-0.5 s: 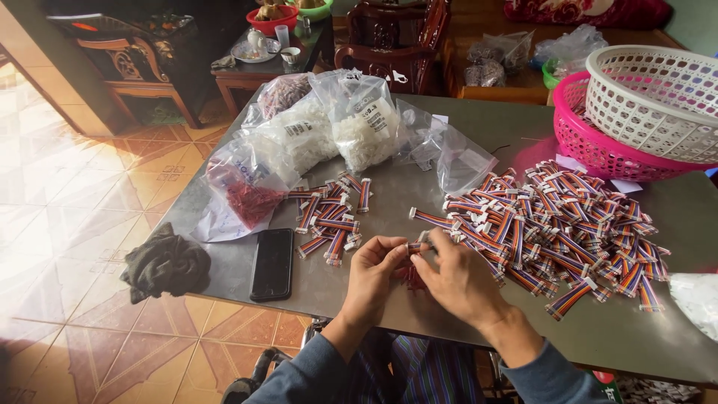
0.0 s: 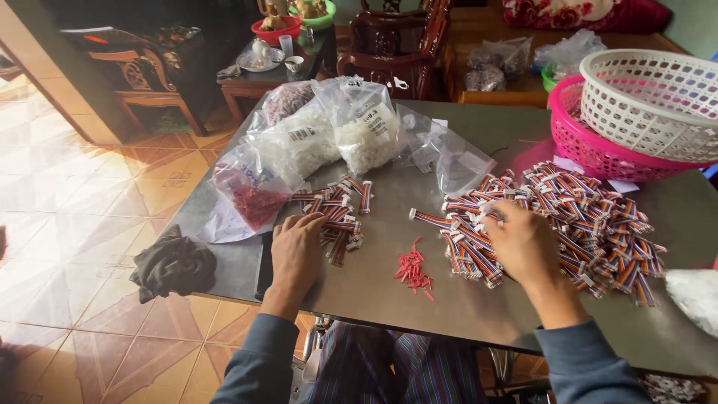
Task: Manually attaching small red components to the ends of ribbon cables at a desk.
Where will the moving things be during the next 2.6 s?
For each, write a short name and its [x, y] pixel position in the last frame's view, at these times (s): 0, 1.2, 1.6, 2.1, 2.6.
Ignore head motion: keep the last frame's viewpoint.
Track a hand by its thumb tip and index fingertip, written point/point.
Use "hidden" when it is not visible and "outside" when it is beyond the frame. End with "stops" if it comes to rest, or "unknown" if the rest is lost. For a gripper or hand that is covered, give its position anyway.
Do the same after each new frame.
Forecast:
multicolored ribbon cable with white connectors: [489, 213] [402, 216] [409, 221] [406, 242] [401, 248]
small black hand tool: hidden [423, 248] [452, 229] [424, 248] [418, 254]
left hand: [318, 230]/[327, 219] [384, 237]/[386, 225] [385, 237]/[386, 228] [402, 246]/[403, 235] [401, 243]/[404, 240]
right hand: [488, 221]/[489, 212] [433, 252]/[428, 245] [433, 228]/[427, 228] [412, 244]/[408, 234] [398, 252]/[401, 250]

